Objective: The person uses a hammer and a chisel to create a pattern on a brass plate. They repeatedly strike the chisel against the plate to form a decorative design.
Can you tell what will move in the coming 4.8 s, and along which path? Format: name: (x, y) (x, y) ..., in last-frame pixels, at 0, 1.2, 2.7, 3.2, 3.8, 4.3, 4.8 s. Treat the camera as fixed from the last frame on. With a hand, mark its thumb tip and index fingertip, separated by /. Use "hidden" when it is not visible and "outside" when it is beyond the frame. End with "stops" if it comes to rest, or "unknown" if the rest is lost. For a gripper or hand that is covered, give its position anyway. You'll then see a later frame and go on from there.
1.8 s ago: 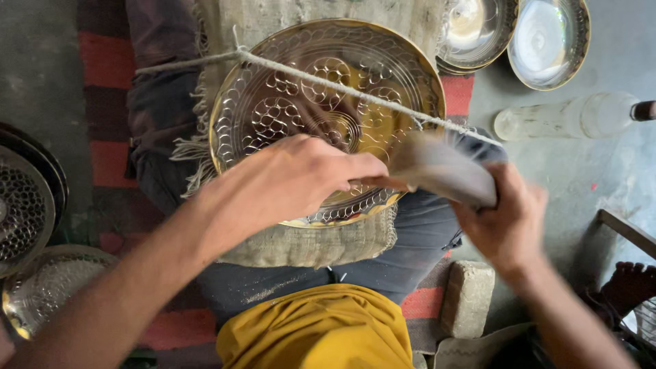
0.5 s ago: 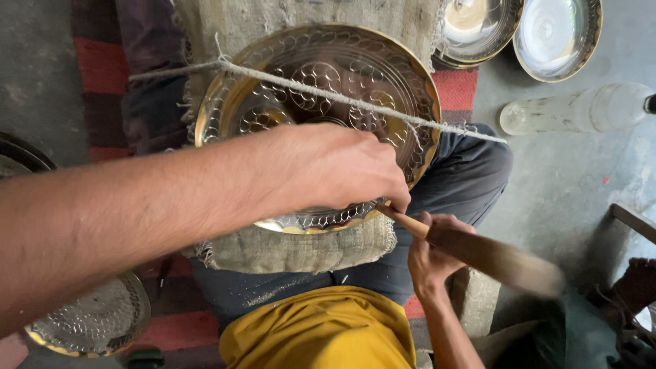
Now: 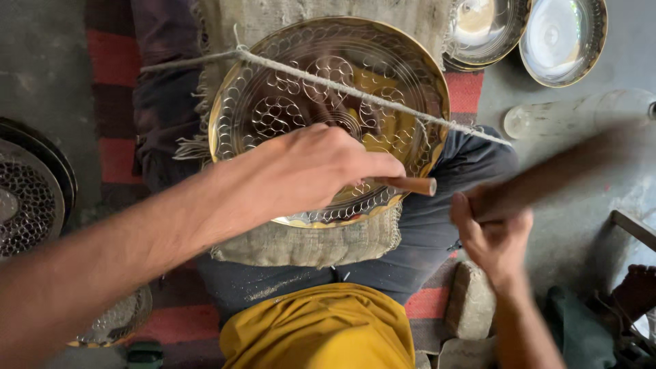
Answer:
wooden bat-shaped mallet: (548, 176) (377, 55) (448, 234) (456, 234) (500, 253) (446, 201) (407, 88)
wooden-handled chisel: (398, 182) (315, 166) (397, 216) (403, 202) (392, 213) (381, 192) (336, 167)
left hand: (345, 166)/(404, 166) (335, 176)/(320, 165) (365, 193)/(393, 208) (348, 193)/(398, 200) (343, 193)/(391, 205) (329, 176)/(391, 181) (325, 182)/(333, 153)
right hand: (458, 198)/(460, 210) (464, 124)/(479, 89) (417, 223)/(414, 231) (407, 232)/(415, 241) (420, 229)/(420, 233) (440, 216)/(459, 222) (461, 158)/(479, 127)

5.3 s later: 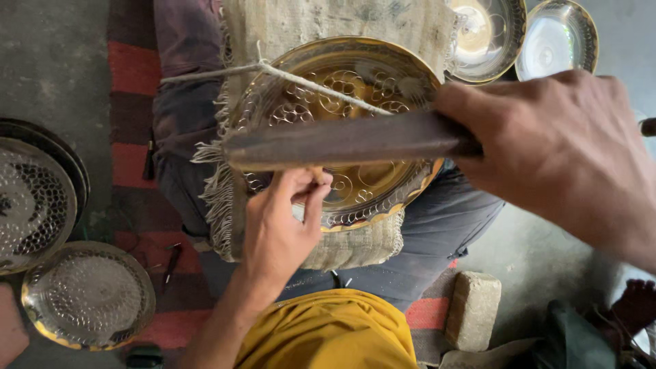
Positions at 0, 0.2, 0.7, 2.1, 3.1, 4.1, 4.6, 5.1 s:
wooden bat-shaped mallet: (369, 139) (354, 123) (473, 65) (495, 298) (515, 47) (367, 109) (397, 138) (299, 76)
wooden-handled chisel: (316, 176) (335, 169) (342, 171) (383, 235) (217, 132) (334, 172) (317, 184) (316, 182)
left hand: (325, 185)/(317, 169) (335, 185)/(330, 166) (339, 186)/(342, 154) (356, 212)/(380, 228) (280, 128)/(258, 103) (337, 188)/(334, 163) (334, 188)/(318, 182) (336, 186)/(320, 178)
right hand: (463, 145)/(456, 122) (441, 160)/(440, 117) (471, 158)/(479, 140) (418, 237)/(422, 249) (458, 110)/(484, 90) (459, 132)/(488, 103) (480, 133)/(465, 102) (447, 132)/(444, 83)

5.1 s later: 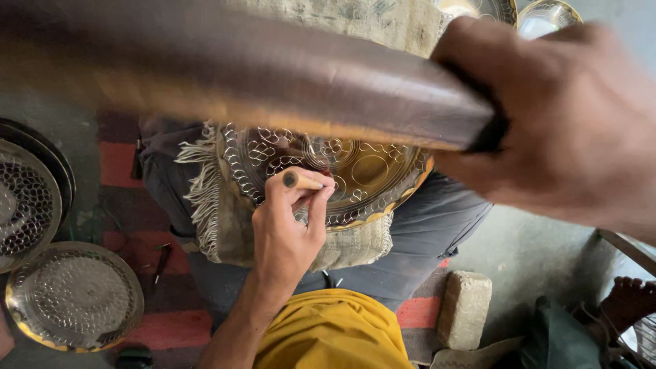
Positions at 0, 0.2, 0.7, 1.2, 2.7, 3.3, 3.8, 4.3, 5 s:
wooden bat-shaped mallet: (287, 77) (318, 146) (441, 151) (459, 233) (512, 223) (444, 161) (424, 101) (389, 98) (396, 136)
wooden-handled chisel: (306, 182) (318, 182) (374, 179) (397, 217) (404, 204) (383, 176) (347, 165) (325, 148) (339, 162)
left hand: (327, 187)/(311, 179) (334, 190)/(325, 176) (349, 189)/(385, 164) (365, 199)/(400, 211) (361, 178)/(396, 191) (349, 173)/(389, 166) (341, 182)/(350, 149) (327, 168)/(327, 136) (343, 171)/(356, 147)
right hand: (436, 134)/(433, 86) (443, 147)/(439, 120) (468, 190)/(494, 160) (431, 232)/(445, 243) (437, 223)/(442, 228) (472, 195)/(490, 195) (481, 150)/(512, 137) (461, 156)/(477, 126) (483, 152)/(497, 137)

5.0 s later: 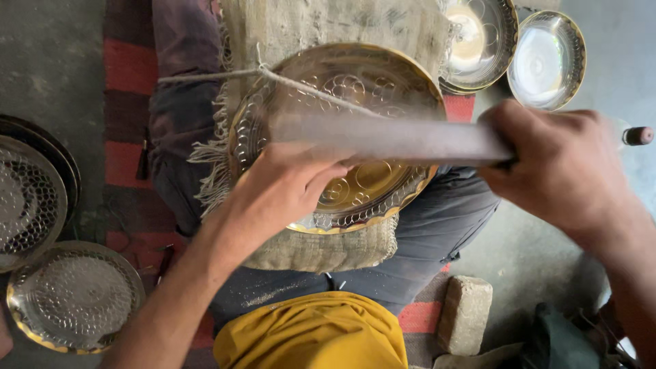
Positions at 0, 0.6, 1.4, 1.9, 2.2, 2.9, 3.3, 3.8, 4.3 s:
wooden bat-shaped mallet: (400, 139) (389, 131) (438, 220) (535, 182) (508, 82) (344, 84) (411, 85) (435, 189) (455, 209)
wooden-handled chisel: (344, 164) (345, 163) (398, 209) (363, 156) (357, 158) (318, 157) (345, 160) (383, 190) (396, 201)
left hand: (348, 173)/(362, 150) (346, 174)/(354, 145) (350, 184)/(390, 197) (347, 170)/(377, 144) (341, 177)/(358, 144) (328, 174)/(318, 149) (340, 178)/(343, 151) (336, 179)/(384, 177) (347, 180)/(390, 186)
right hand: (485, 156)/(499, 142) (479, 153)/(506, 129) (424, 225)/(440, 239) (444, 210)/(449, 212) (496, 153)/(513, 148) (452, 117)/(481, 92) (478, 144)/(496, 113) (436, 206)/(452, 216) (415, 222)/(429, 222)

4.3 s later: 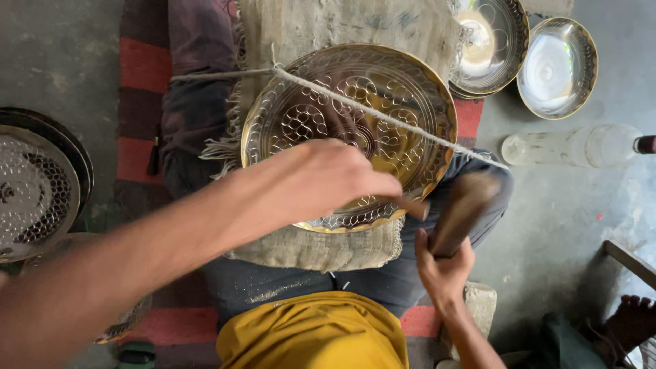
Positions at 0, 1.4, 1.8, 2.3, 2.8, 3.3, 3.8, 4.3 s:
wooden bat-shaped mallet: (461, 213) (283, 117) (343, 124) (418, 159) (495, 238) (453, 276) (569, 143) (372, 146)
wooden-handled chisel: (402, 203) (298, 174) (324, 170) (357, 179) (392, 213) (387, 233) (333, 172) (332, 178)
left hand: (353, 181)/(396, 188) (322, 182)/(304, 173) (334, 182)/(327, 165) (349, 187)/(365, 162) (343, 193)/(388, 197) (357, 206)/(374, 219) (328, 185)/(330, 158) (327, 185)/(332, 160)
right hand: (420, 225)/(434, 225) (432, 126)/(427, 99) (463, 150)/(477, 124) (486, 187)/(499, 173) (424, 241)/(432, 253) (421, 237)/(423, 251) (478, 180)/(493, 173) (453, 156)/(477, 125)

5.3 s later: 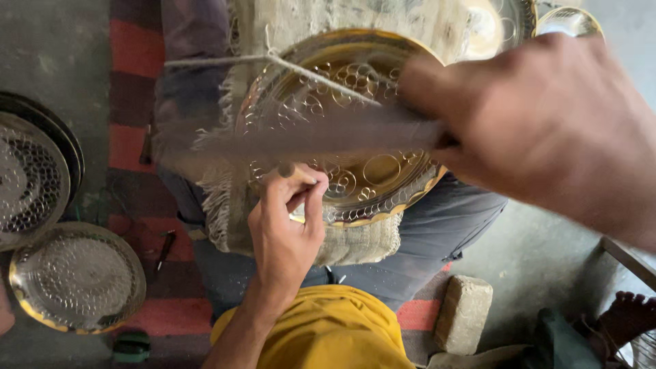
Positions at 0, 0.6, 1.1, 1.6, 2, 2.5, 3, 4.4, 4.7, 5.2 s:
wooden bat-shaped mallet: (318, 138) (389, 141) (484, 205) (421, 242) (490, 227) (487, 241) (464, 198) (354, 110) (325, 148) (435, 143)
wooden-handled chisel: (300, 175) (343, 171) (383, 199) (385, 227) (398, 212) (393, 210) (382, 186) (310, 176) (325, 179) (375, 184)
left hand: (324, 186)/(309, 173) (336, 186)/(343, 156) (341, 193)/(386, 187) (340, 209)/(384, 219) (350, 193)/(400, 198) (343, 191)/(396, 199) (349, 197)/(385, 176) (324, 190)/(310, 169) (330, 188)/(325, 167) (348, 194)/(381, 170)
right hand: (438, 124)/(438, 74) (470, 156)/(485, 134) (442, 227)/(450, 233) (415, 248)/(427, 258) (428, 232)/(432, 237) (432, 239)/(440, 249) (447, 216)/(468, 219) (470, 150)/(481, 111) (450, 145)/(455, 116) (459, 192)/(479, 166)

